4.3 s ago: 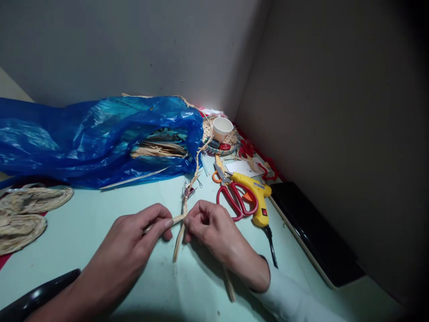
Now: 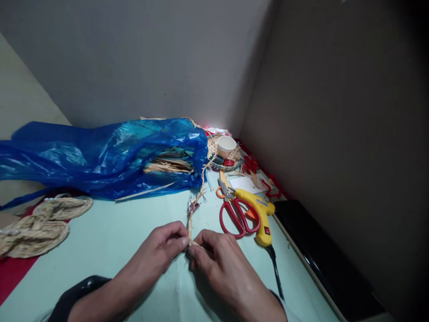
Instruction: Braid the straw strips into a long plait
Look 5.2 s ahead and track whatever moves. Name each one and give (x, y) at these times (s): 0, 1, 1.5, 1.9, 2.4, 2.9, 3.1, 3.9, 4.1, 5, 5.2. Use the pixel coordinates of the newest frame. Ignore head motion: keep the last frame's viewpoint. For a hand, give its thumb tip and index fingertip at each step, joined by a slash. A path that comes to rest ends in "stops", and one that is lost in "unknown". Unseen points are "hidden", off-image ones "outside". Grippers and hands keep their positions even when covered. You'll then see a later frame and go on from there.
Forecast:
braided straw plait: (190, 228) (191, 225) (193, 225) (190, 224) (186, 223) (189, 223) (187, 223) (177, 220) stops
wide dried straw husk: hidden hidden hidden hidden hidden hidden (158, 166) (181, 161) (181, 148) (201, 213) (201, 214)
right hand: (193, 245)/(193, 263) (198, 247)/(198, 262) (194, 249)/(197, 246) (214, 238)/(212, 243) (183, 173)/(183, 179) unknown

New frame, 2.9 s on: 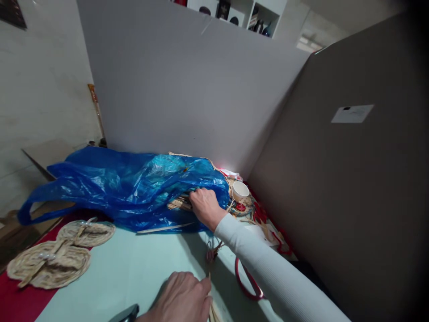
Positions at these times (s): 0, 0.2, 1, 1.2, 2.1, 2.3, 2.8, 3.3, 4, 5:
wide dried straw husk: hidden (183, 203) (213, 208) (224, 205) (246, 274) (243, 273) (253, 276) (257, 235) (236, 258) (238, 255)
left hand: (203, 297)/(206, 308) (204, 298)/(207, 298) (181, 203)/(186, 194) (210, 217)/(210, 213) (240, 240)/(241, 241) (243, 245)/(241, 242) (243, 246)/(238, 228) (231, 230)/(228, 219) (243, 253)/(236, 239) (237, 251)/(228, 261)

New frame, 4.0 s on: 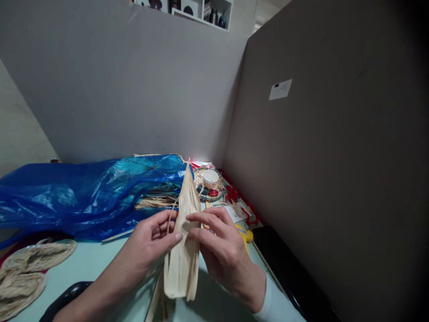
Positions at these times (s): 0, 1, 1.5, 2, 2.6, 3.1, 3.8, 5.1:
wide dried straw husk: (184, 237) (192, 235) (190, 237) (187, 235) (232, 213) (194, 239) (186, 243) (191, 229)
narrow straw strip: hidden hidden hidden hidden (150, 205) (168, 228) (163, 232) (173, 237)
left hand: (190, 231)/(189, 221) (190, 232)/(183, 242) (190, 233)/(185, 239) (186, 234)/(183, 232) (152, 191)/(141, 217) (194, 227)/(186, 226) (191, 235)/(186, 236) (206, 241)/(198, 254)
right hand: (201, 236)/(186, 242) (187, 233)/(184, 231) (188, 234)/(185, 223) (184, 239)/(185, 229) (227, 198)/(232, 207) (188, 228)/(193, 229) (183, 236)/(188, 236) (188, 232)/(196, 243)

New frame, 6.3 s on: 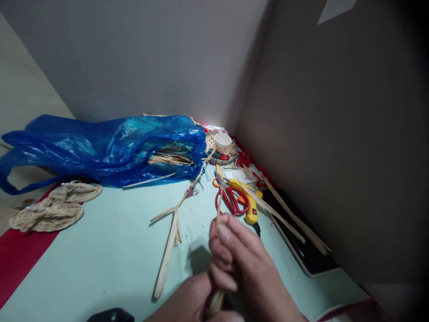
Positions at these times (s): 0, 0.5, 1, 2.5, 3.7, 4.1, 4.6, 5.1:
braided straw plait: (181, 201) (184, 203) (193, 198) (192, 203) (192, 207) stops
narrow straw strip: (219, 291) (229, 255) (200, 211) (207, 214) (204, 213) (203, 213) (209, 211) (206, 211)
left hand: (240, 316)/(233, 290) (188, 210)/(185, 213) (196, 209)/(193, 212) (196, 209)/(193, 215) (195, 216)/(191, 229) (190, 218)/(187, 232) (191, 227)/(194, 233) (201, 212)/(195, 219)
right hand: (217, 218)/(216, 238) (199, 198)/(202, 213) (190, 210)/(198, 227) (191, 215)/(197, 224) (193, 218)/(199, 225) (195, 218)/(196, 222) (192, 218)/(199, 214) (197, 214)/(198, 222)

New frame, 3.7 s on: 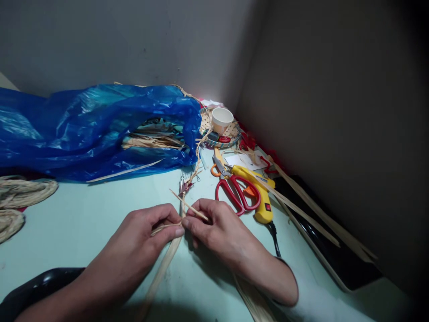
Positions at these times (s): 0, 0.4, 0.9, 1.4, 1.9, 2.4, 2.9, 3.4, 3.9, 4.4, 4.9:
narrow straw strip: (200, 215) (199, 215) (206, 214) (202, 213) (191, 213) (187, 218) hidden hidden hidden hidden hidden
left hand: (187, 220)/(182, 238) (180, 224)/(176, 244) (181, 238)/(186, 245) (195, 217)/(187, 225) (191, 212)/(188, 224) (191, 222)/(186, 229) (192, 221)/(188, 228) (189, 224)/(189, 229) (189, 221)/(188, 227) (191, 220)/(187, 234) (189, 228)/(191, 227)
right hand: (184, 222)/(193, 232) (187, 222)/(189, 229) (181, 226)/(192, 219) (189, 218)/(191, 230) (197, 219)/(196, 237) (202, 226)/(193, 237) (197, 227)/(188, 238) (195, 225)/(184, 229) (194, 229)/(195, 246) unknown

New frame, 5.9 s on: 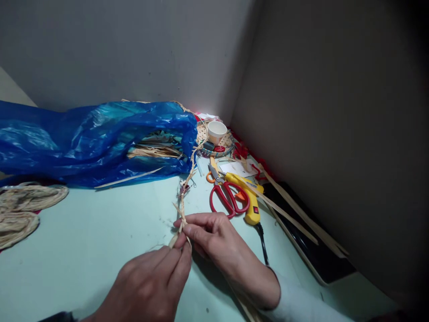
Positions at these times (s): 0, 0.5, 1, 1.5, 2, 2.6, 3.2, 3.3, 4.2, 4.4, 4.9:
left hand: (176, 267)/(194, 257) (195, 222)/(192, 231) (195, 230)/(184, 238) (192, 227)/(187, 236) (190, 227)/(182, 229) (180, 236)/(180, 252) (180, 277)/(201, 255) (187, 268)/(194, 254) (198, 226)/(186, 241) (198, 229)/(184, 240) (197, 233)/(184, 238)
right hand: (180, 224)/(174, 248) (187, 225)/(179, 254) (199, 234)/(197, 242) (181, 261)/(174, 253) (180, 224)/(184, 245) (186, 226)/(180, 243) (182, 231)/(175, 245) (185, 230)/(178, 244) (190, 236)/(187, 236) (193, 237)/(188, 233) (192, 234)/(197, 252)

